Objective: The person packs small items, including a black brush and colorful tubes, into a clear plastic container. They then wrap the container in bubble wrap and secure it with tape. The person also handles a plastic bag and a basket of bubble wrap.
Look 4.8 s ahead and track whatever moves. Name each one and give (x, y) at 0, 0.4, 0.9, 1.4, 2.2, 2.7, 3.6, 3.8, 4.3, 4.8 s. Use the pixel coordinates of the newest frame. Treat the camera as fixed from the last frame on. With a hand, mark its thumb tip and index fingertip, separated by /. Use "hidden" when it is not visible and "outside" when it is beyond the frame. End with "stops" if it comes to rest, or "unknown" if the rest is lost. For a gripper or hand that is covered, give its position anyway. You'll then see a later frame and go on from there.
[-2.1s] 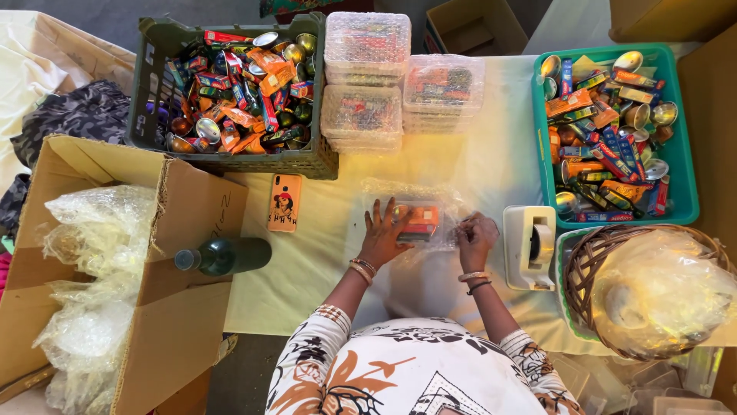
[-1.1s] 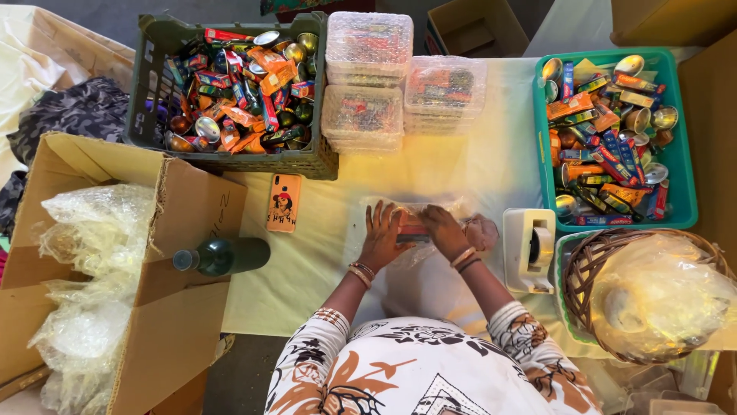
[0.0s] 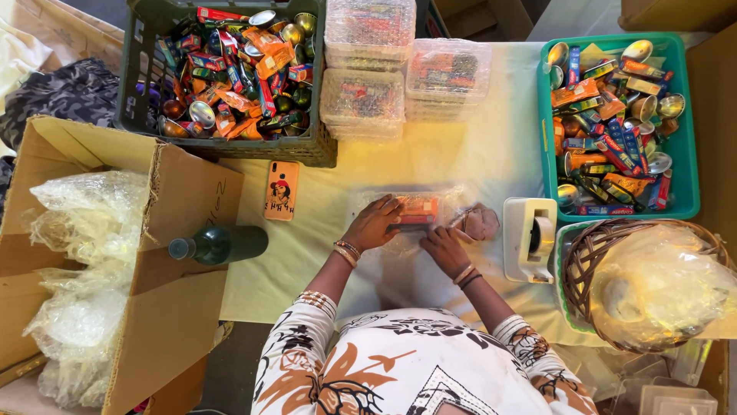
clear plastic container of colorful items: (412, 211) (414, 208) (417, 211) (414, 219) (400, 221) (399, 228) (392, 201) (399, 210) stops
bubble wrap sheet: (411, 217) (411, 209) (414, 207) (415, 209) (409, 207) (411, 217) (392, 209) (396, 209) stops
left hand: (398, 231)/(402, 207) (403, 237)/(401, 208) (406, 233)/(402, 210) (400, 226)/(401, 212) (391, 236)/(371, 204) (391, 251)/(371, 205) (395, 255)/(373, 218) (395, 252)/(369, 214) (377, 237)/(369, 238) (354, 215)/(361, 209)
right hand: (426, 248)/(418, 239) (429, 217)/(431, 212) (431, 211)/(435, 205) (439, 212)/(441, 207) (431, 208)/(447, 202) (426, 224)/(439, 200) (416, 219)/(426, 208) (422, 222)/(434, 214) (422, 221)/(435, 212) (417, 243)/(421, 230)

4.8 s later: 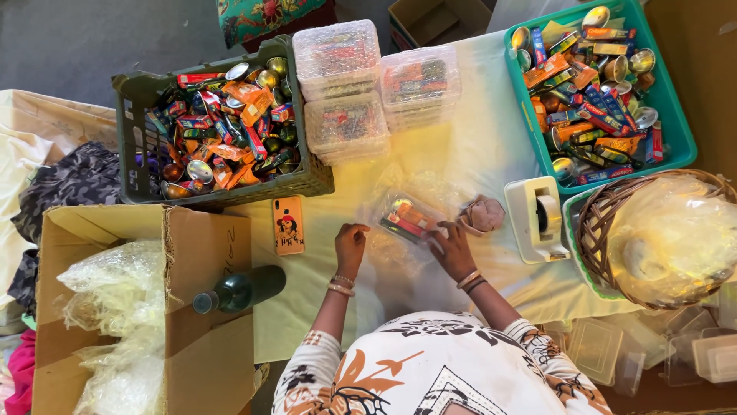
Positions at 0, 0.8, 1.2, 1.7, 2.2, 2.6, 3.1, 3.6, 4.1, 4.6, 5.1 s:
clear plastic container of colorful items: (408, 220) (404, 226) (410, 230) (410, 230) (406, 239) (401, 240) (393, 244) (389, 244) (391, 245) (392, 248) (401, 246)
bubble wrap sheet: (403, 224) (403, 225) (405, 224) (407, 246) stops
left hand: (361, 235)/(366, 228) (369, 235)/(365, 216) (382, 191)/(375, 183) (373, 233)/(376, 228) (391, 263)/(395, 226) (392, 261)/(394, 237) (392, 265)/(391, 229) (388, 237)/(385, 222) (386, 238)/(390, 230) (403, 263)/(400, 233) (405, 260)/(402, 232)
right hand: (428, 248)/(429, 234) (426, 258)/(422, 217) (428, 191)/(443, 163) (444, 239)/(440, 234) (435, 267)/(431, 237) (402, 239)/(400, 215) (404, 242)/(401, 234) (401, 243)/(400, 229) (399, 247)/(397, 229) (403, 249)/(404, 237) (422, 295)/(415, 272)

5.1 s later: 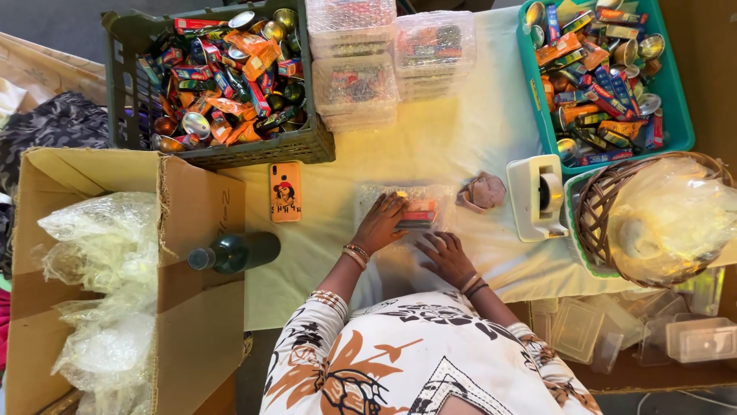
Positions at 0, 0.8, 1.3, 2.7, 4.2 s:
right hand: (422, 268)/(417, 244) (420, 224)/(419, 216) (420, 220)/(420, 216) (442, 205)/(447, 205) (413, 233)/(410, 199)

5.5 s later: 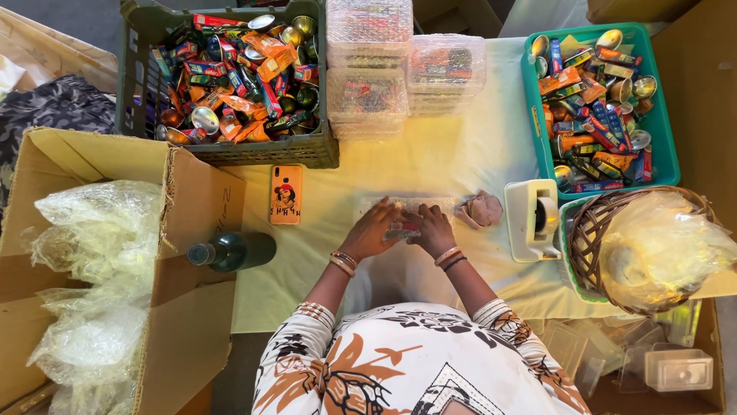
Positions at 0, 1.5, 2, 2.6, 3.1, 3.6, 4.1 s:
right hand: (410, 244)/(404, 213) (417, 231)/(416, 223) (415, 224)/(413, 220) (408, 217)/(414, 212) (427, 206)/(428, 200) (551, 249)/(557, 242) (544, 240)/(547, 242)

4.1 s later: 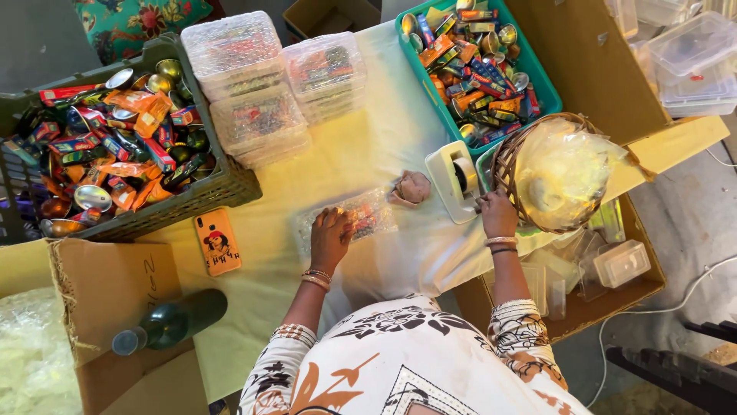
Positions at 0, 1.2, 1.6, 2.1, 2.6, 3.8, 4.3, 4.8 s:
clear plastic container of colorful items: (354, 220) (349, 222) (347, 223) (345, 220) (344, 222) (355, 218) (357, 196) (353, 198)
bubble wrap sheet: (348, 222) (344, 224) (342, 224) (340, 221) (341, 223) (351, 219) (358, 193) (352, 196)
strip of clear tape: hidden (481, 214) (471, 224) (379, 225) (349, 217) hidden hidden hidden
left hand: (350, 232)/(346, 216) (349, 232)/(345, 216) (348, 232)/(343, 215) (348, 232)/(343, 215) (345, 234)/(341, 218) (328, 213)/(326, 200) (342, 227)/(331, 217) (350, 205)/(337, 186)
right hand: (478, 199)/(481, 199) (482, 217)/(488, 218) (474, 222)/(480, 220) (377, 231)/(379, 230) (350, 221)/(351, 216) (395, 229)/(400, 231) (372, 200)/(371, 189) (365, 197)/(362, 182)

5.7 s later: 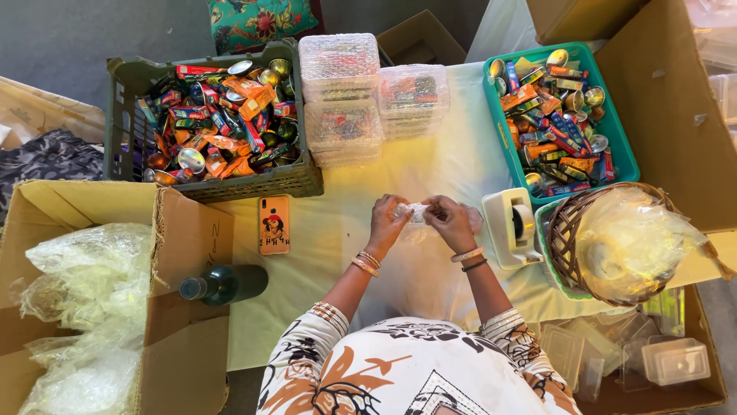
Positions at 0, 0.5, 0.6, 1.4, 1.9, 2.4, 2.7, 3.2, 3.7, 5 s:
left hand: (412, 212)/(405, 205) (409, 213)/(408, 205) (407, 214)/(408, 206) (400, 222)/(387, 203) (399, 213)/(385, 199) (395, 212)/(387, 202) (387, 200)/(383, 201) (394, 216)/(392, 212) (393, 213)/(386, 208) (397, 217)/(389, 200)
right hand: (424, 213)/(424, 203) (417, 213)/(418, 207) (417, 214)/(419, 209) (410, 216)/(413, 208) (404, 218)/(409, 206) (405, 214)/(410, 207) (405, 214)/(410, 206) (406, 212)/(410, 205) (405, 214)/(410, 205) (418, 220)/(414, 207)

